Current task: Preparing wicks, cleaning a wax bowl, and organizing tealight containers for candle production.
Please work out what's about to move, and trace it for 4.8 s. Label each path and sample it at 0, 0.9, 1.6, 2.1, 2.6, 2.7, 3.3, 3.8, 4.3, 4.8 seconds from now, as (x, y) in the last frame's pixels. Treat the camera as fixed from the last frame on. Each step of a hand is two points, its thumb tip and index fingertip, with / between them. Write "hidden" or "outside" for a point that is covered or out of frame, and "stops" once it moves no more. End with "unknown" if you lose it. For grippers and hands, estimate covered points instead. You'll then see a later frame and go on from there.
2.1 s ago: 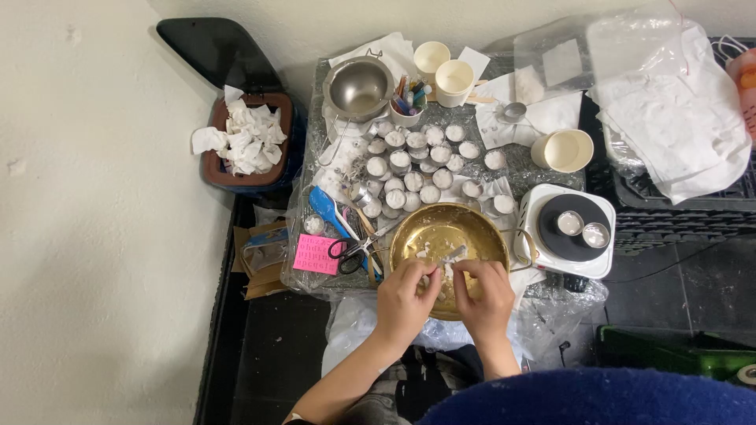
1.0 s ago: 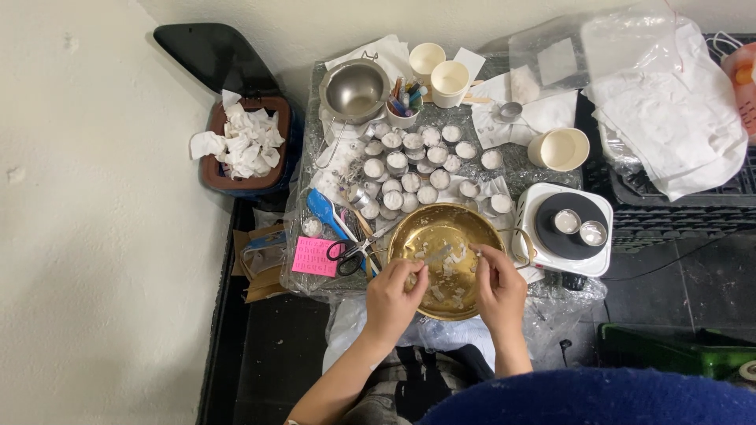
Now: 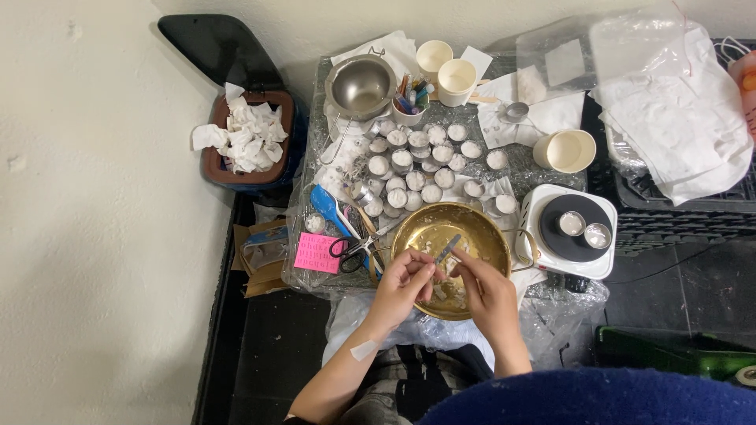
small flat metal scraper: (446, 250) (448, 255) (448, 249) (450, 256) (380, 245) (364, 238) (341, 232) hidden hidden hidden
metal tweezers: hidden hidden hidden hidden hidden hidden hidden hidden (344, 222) (441, 262)
thin pick tool with pink end: hidden hidden hidden hidden hidden hidden hidden hidden (342, 226) (426, 262)
left hand: (430, 266)/(432, 264) (432, 272)/(430, 273) (434, 266)/(437, 254) (435, 269)/(438, 261) (376, 250)/(376, 242) (358, 245)/(355, 239) (337, 242)/(335, 229) (365, 228)/(352, 227) (360, 217)/(347, 217) (448, 265)/(439, 254)
right hand: (460, 271)/(456, 250) (467, 259)/(467, 256) (463, 264)/(466, 259) (469, 256)/(472, 252) (477, 260)/(470, 245) (467, 259)/(472, 256) (450, 269)/(461, 265) (452, 272)/(463, 269) (455, 270)/(457, 254) (450, 272)/(451, 258)

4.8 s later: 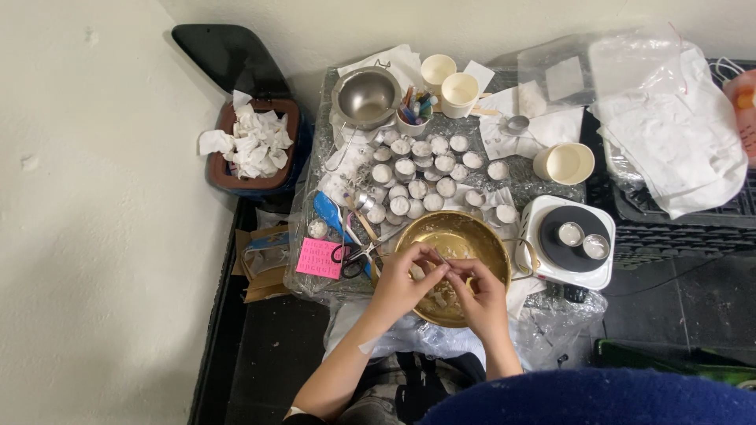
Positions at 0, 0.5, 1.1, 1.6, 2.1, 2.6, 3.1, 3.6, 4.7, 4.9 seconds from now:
metal tweezers: (441, 266) (461, 275) (459, 271) (595, 262) (603, 262) (607, 264) (499, 275) (488, 279) (503, 274) (504, 275)
thin pick tool with pink end: (425, 266) hidden hidden (410, 285) stops
tealight tin: (597, 247) (597, 247) (597, 247) (597, 247) (592, 245) (596, 246) (481, 261) (469, 267) (484, 266) (486, 266)
left hand: (447, 268)/(438, 257) (464, 283)/(455, 276) (453, 278)/(450, 276) (400, 262)/(401, 264) (406, 265)/(405, 265) (408, 265)/(407, 266) (410, 264)/(410, 263) (411, 261)/(410, 259) (401, 260)/(396, 258) (402, 261)/(399, 258)
right hand: (448, 276)/(450, 263) (456, 277)/(458, 262) (459, 278)/(464, 264) (606, 275)/(612, 275) (609, 275)/(612, 271) (619, 279)/(618, 274) (508, 283)/(510, 275) (499, 286)/(497, 280) (517, 283)/(505, 278) (518, 283)/(503, 279)

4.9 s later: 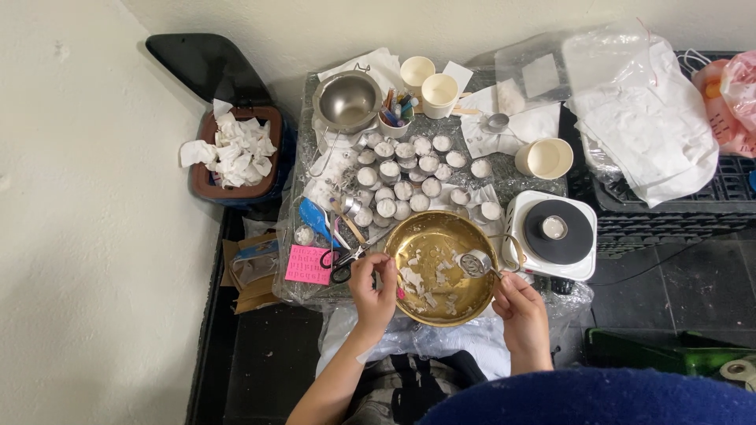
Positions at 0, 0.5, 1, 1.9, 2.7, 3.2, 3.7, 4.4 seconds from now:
metal tweezers: (494, 272) (489, 270) (482, 221) (573, 240) (543, 254) (473, 269) (476, 269) (496, 265)
thin pick tool with pink end: (398, 288) (401, 288) (400, 288) (402, 288) (402, 285) (403, 285) (404, 287) (406, 264)
tealight tin: (475, 263) (470, 264) (461, 204) (478, 190) stops
tealight tin: (554, 227) (554, 227) (554, 227) (553, 227) (531, 235) (451, 264) (455, 266) (474, 258)
left hand: (391, 263)/(388, 260) (397, 263)/(394, 263) (396, 261)/(394, 262) (399, 262)/(396, 261) (399, 260)/(396, 262) (402, 263)/(397, 264) (402, 262)/(397, 264) (408, 261)/(403, 263)
right hand: (508, 278)/(493, 276) (503, 277)/(488, 274) (487, 219)/(492, 218) (577, 245)/(581, 246) (556, 252)/(559, 254) (483, 273)/(484, 268) (488, 273)/(485, 269) (509, 267)/(501, 265)

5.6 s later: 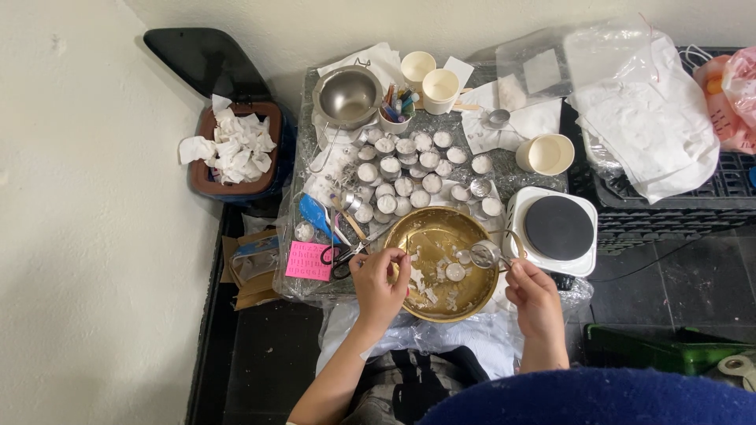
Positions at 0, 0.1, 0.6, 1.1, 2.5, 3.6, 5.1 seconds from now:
metal tweezers: (504, 261) (503, 259) (520, 167) (518, 167) (495, 216) (467, 262) (485, 258)
thin pick tool with pink end: (408, 255) (407, 255) (407, 254) (407, 253) hidden hidden (400, 268)
tealight tin: (484, 254) (480, 249) (504, 160) (507, 174) (513, 172) stops
tealight tin with white wax: (491, 207) (491, 207) (491, 207) (491, 207) (482, 207) (423, 254) (431, 257)
left hand: (409, 258)/(404, 259) (409, 258)/(404, 259) (410, 257)/(405, 260) (409, 256)/(405, 259) (397, 257)/(400, 261) (432, 266)/(406, 259) (436, 272)/(404, 262)
right hand: (519, 265)/(508, 263) (516, 262)/(507, 260) (528, 167)/(531, 168) (519, 168)/(525, 164) (509, 215)/(512, 212) (456, 268)/(468, 272) (476, 269)/(473, 265)

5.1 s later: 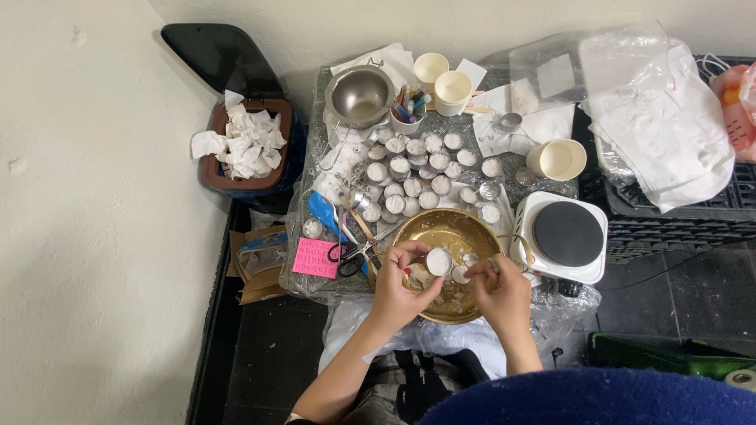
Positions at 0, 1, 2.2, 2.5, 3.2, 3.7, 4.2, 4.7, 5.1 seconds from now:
metal tweezers: (491, 264) (600, 222) (528, 207) (495, 233) (485, 249) (482, 250) (488, 253) (506, 267) (508, 274)
thin pick tool with pink end: (406, 272) (416, 268) hidden hidden (419, 284) hidden hidden hidden (416, 283)
tealight tin with white wax: (438, 262) (578, 234) (572, 240) stops
tealight tin with white wax: (489, 214) (489, 214) (478, 226) (450, 266) (456, 273) (458, 271) (457, 268) (456, 269) (451, 273)
left hand: (442, 276)/(411, 265) (421, 269)/(412, 270) (449, 269)/(430, 241) (453, 280)/(420, 265) (449, 288)/(414, 279) (446, 285)/(414, 275) (447, 282)/(430, 277) (415, 259)/(410, 263) (444, 283)/(417, 270)
right hand: (483, 275)/(480, 271) (565, 243)/(593, 232) (496, 226)/(514, 225) (465, 262)/(482, 257) (477, 273)/(463, 260) (479, 270)/(455, 258) (468, 269)/(464, 253) (458, 284)/(482, 277) (450, 292)/(483, 285)

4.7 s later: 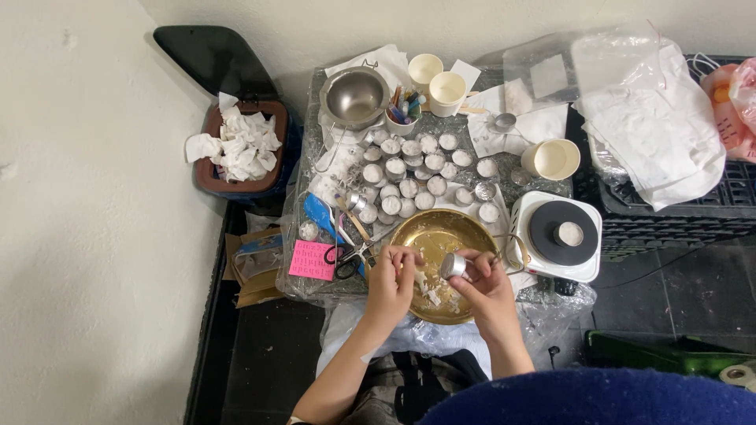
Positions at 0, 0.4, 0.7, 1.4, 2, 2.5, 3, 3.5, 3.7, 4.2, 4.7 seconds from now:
metal tweezers: (503, 263) (505, 270) (495, 279) (575, 181) (575, 195) (516, 226) (456, 258) (456, 257) (459, 258) (502, 248) (463, 270)
thin pick tool with pink end: hidden (414, 280) (410, 276) (402, 266) (397, 262) (410, 271) (407, 266) (406, 264) (404, 266) (398, 268) (357, 263)
tealight tin with white wax: (454, 266) (448, 270) (444, 273) (558, 206) (561, 215) stops
left hand: (412, 257)/(407, 260) (442, 279)/(414, 267) (434, 277)/(409, 263) (404, 257)/(386, 270) (399, 256)/(387, 264) (406, 262)/(411, 262) (403, 263)/(415, 259) (398, 263)/(411, 258) (398, 265)/(409, 260) (388, 261)/(408, 260) (353, 261)/(359, 244)
right hand: (455, 280)/(479, 274) (448, 289)/(480, 282) (442, 292)/(475, 288) (548, 207)/(575, 200) (548, 224)/(578, 215) (504, 260)/(488, 268) (454, 267)/(456, 277) (453, 266)/(451, 274) (460, 267)/(455, 276) (492, 266)/(486, 250) (466, 280)/(471, 269)

